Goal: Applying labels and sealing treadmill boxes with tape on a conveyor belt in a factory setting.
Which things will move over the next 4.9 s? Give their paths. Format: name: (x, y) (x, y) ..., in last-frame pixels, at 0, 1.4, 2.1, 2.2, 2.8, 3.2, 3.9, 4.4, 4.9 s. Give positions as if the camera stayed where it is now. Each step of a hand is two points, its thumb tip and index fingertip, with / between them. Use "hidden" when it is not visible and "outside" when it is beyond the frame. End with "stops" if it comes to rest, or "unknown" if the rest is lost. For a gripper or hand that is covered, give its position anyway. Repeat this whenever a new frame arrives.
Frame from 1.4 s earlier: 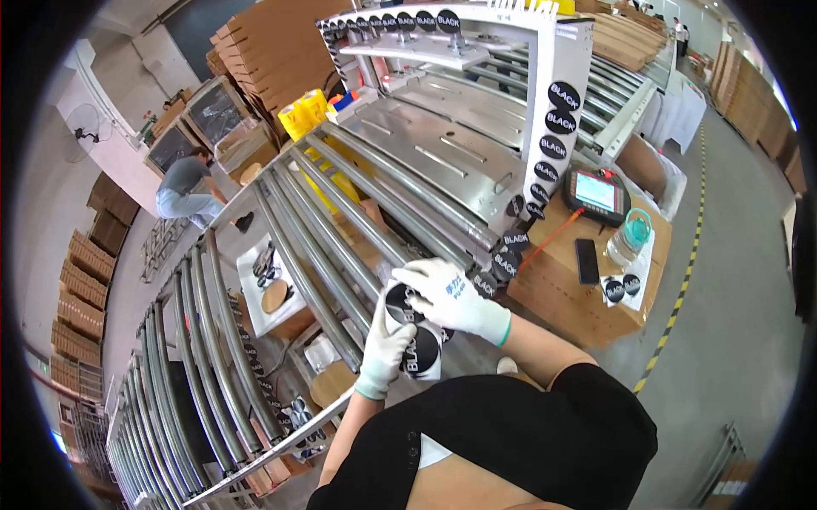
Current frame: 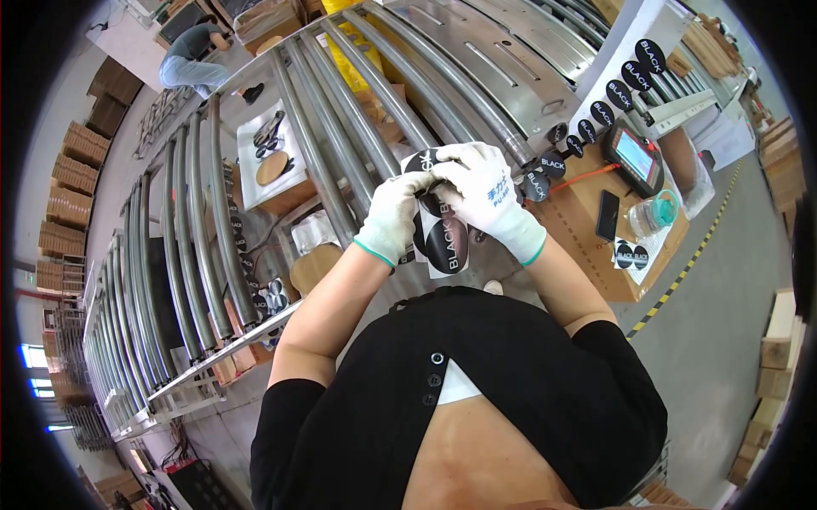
white sticker backing sheet: (437, 217) (352, 264) (380, 238) (381, 239) (368, 261) (294, 259) (318, 287) (311, 277) (285, 292)
round BLACK sticker: (431, 195) (421, 252) hidden hidden hidden (400, 250) (400, 250) (400, 250) hidden
round BLACK sticker: (446, 245) (365, 288) (389, 260) (386, 262) (371, 269) (378, 224) (390, 267) hidden hidden
round BLACK sticker: hidden hidden hidden hidden hidden hidden (285, 272) (315, 245) (270, 269)
round BLACK sticker: hidden hidden hidden hidden hidden hidden hidden (346, 291) (299, 315)
left hand: (430, 173)/(439, 173) (306, 238)/(321, 228) (359, 237)/(364, 243) (357, 238)/(360, 245) (359, 242)/(370, 240) (284, 258)/(286, 253) (303, 290)/(311, 292) (272, 290)/(280, 291) (256, 300)/(266, 289)
right hand: (443, 189)/(439, 174) (424, 249)/(432, 262) (391, 207)/(388, 204) (389, 208)/(391, 190) (373, 256)/(363, 245) (390, 232)/(394, 229) (397, 261)/(400, 281) (357, 279)/(345, 271) (305, 300)/(305, 297)

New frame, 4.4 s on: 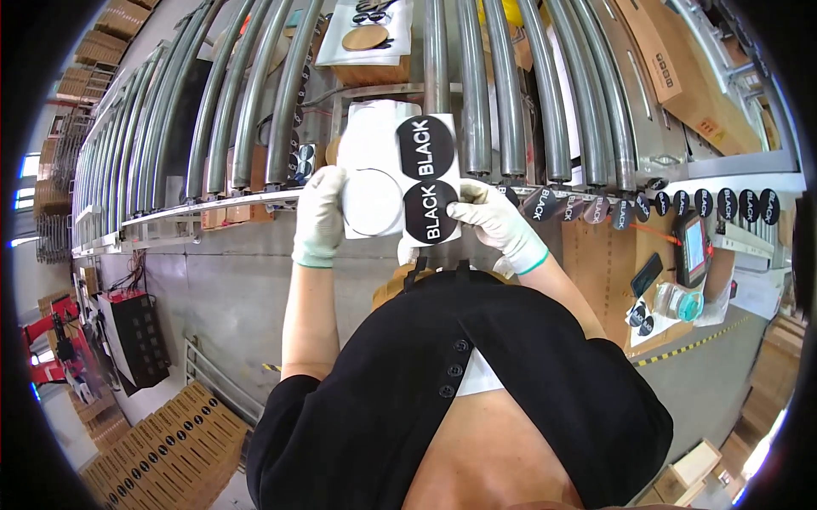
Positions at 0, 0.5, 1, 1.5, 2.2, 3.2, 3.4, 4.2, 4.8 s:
white sticker backing sheet: (398, 176) (359, 177) (301, 195) (284, 199) (304, 190) (273, 238) (271, 227) (280, 192) (273, 147)
round BLACK sticker: (425, 147) (357, 144) (295, 180) (285, 186) (309, 179) (316, 189) (311, 181) stops
round BLACK sticker: (430, 212) (361, 211) (318, 227) hidden hidden (291, 240) (287, 228) (299, 203) (286, 162)
left hand: (343, 167)/(351, 173) (317, 171)/(335, 163) (259, 164)/(272, 159) (275, 173)/(290, 166) (305, 165)/(314, 164) (251, 227)/(268, 224) (251, 213)/(270, 210) (267, 185)/(256, 165) (239, 157)/(249, 149)
right hand: (451, 207)/(439, 191) (378, 198)/(376, 194) (335, 210)/(339, 202) (294, 181)/(267, 167) (313, 167)/(301, 157) (313, 194)/(323, 177) (305, 178)/(311, 159) (287, 168)/(287, 171) (280, 119)/(280, 121)

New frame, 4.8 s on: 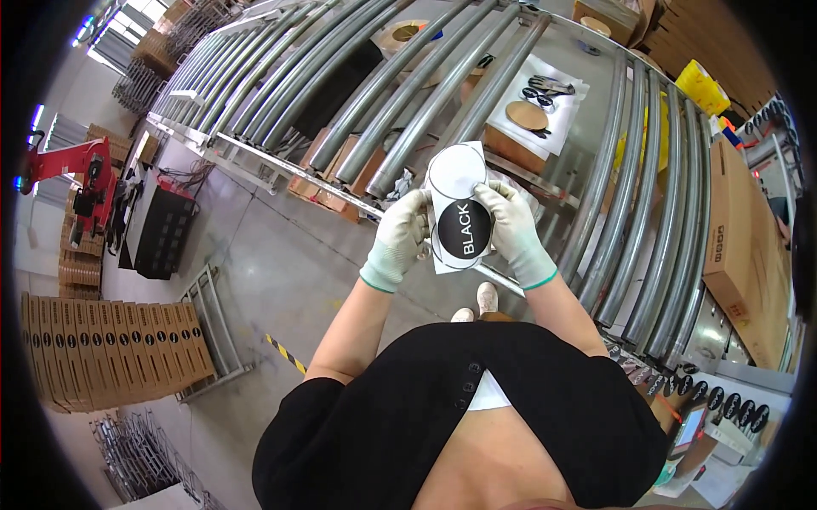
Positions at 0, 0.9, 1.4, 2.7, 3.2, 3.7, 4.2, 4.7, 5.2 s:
white sticker backing sheet: (460, 207) (453, 230) (441, 211) (402, 235) (104, 349) (345, 203) (471, 260) (249, 246) (430, 248)
round BLACK sticker: (465, 228) (457, 221) (492, 185) (471, 255) hidden hidden hidden hidden hidden
left hand: (425, 193)/(438, 193) (447, 197)/(461, 200) (428, 200)/(440, 195) (383, 223)/(394, 226) (130, 317)/(133, 328) (328, 198)/(328, 198) (468, 268)/(465, 269) (231, 245)/(225, 239) (415, 242)/(421, 237)
right hand: (478, 186)/(475, 185) (464, 216)/(458, 196) (510, 189)/(519, 184) (470, 259)/(477, 245) (503, 232)/(515, 222) (480, 221)/(489, 209) (471, 260)/(475, 241) (505, 283)/(501, 277) (567, 307)/(561, 295)

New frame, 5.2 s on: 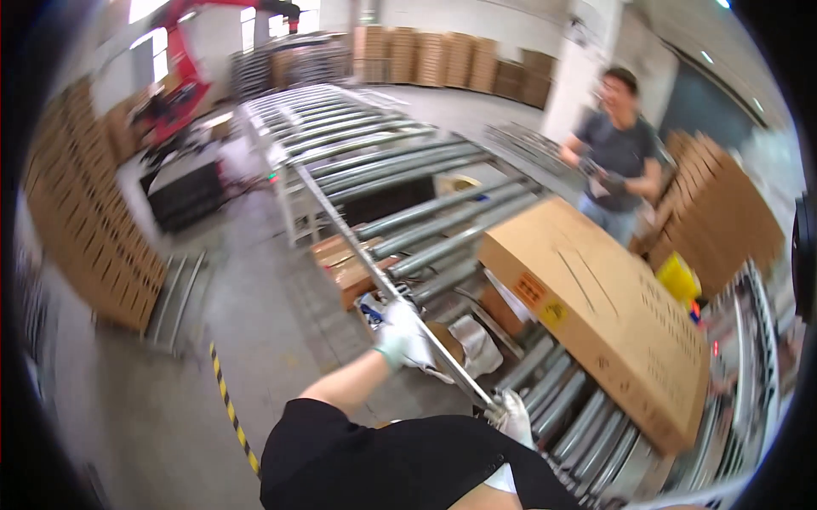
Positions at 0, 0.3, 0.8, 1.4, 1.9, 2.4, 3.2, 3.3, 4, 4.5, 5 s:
white sticker backing sheet: (408, 329) (491, 376) (541, 397) (585, 446) (611, 481) (603, 500) outside outside outside outside outside
left hand: (400, 318)/(406, 317) (489, 379)/(490, 374) (528, 398)/(524, 397) (565, 445)/(563, 443) (594, 475)/(590, 473) (604, 476)/(606, 469) (564, 444)/(561, 438) (561, 443)/(558, 436) (497, 416)/(500, 410) (339, 374)/(339, 373) (346, 352)/(348, 353)
right hand: (509, 395)/(506, 389) (498, 396)/(497, 387) (528, 414)/(534, 404) (561, 466)/(569, 459) (595, 503)/(600, 491) (585, 503)/(585, 502) outside outside outside (557, 500)/(557, 508) (522, 395)/(538, 394)

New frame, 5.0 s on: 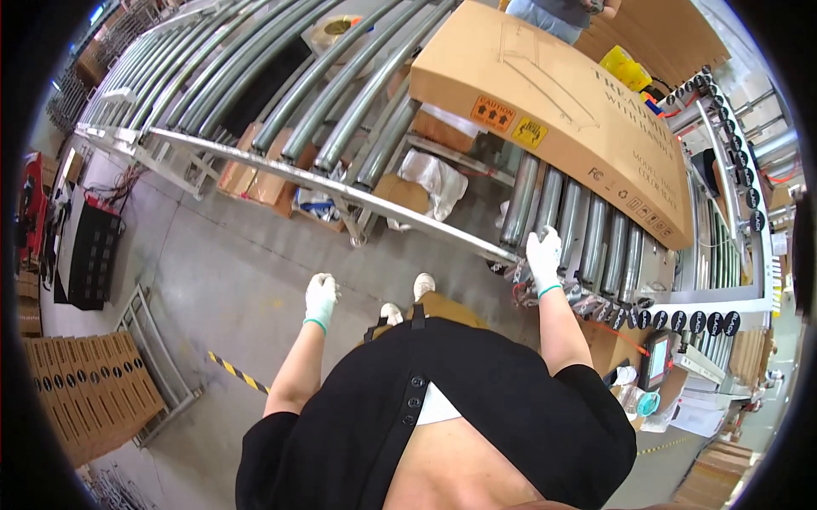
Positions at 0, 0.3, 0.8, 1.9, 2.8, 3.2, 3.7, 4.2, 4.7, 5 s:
left hand: (331, 277)/(332, 276) (336, 248)/(336, 247) (377, 164)/(374, 162) (408, 125)/(405, 120) (479, 119)/(495, 83) stops
right hand: (533, 234)/(547, 227) (508, 214)/(528, 209) (496, 206)/(522, 208) stops

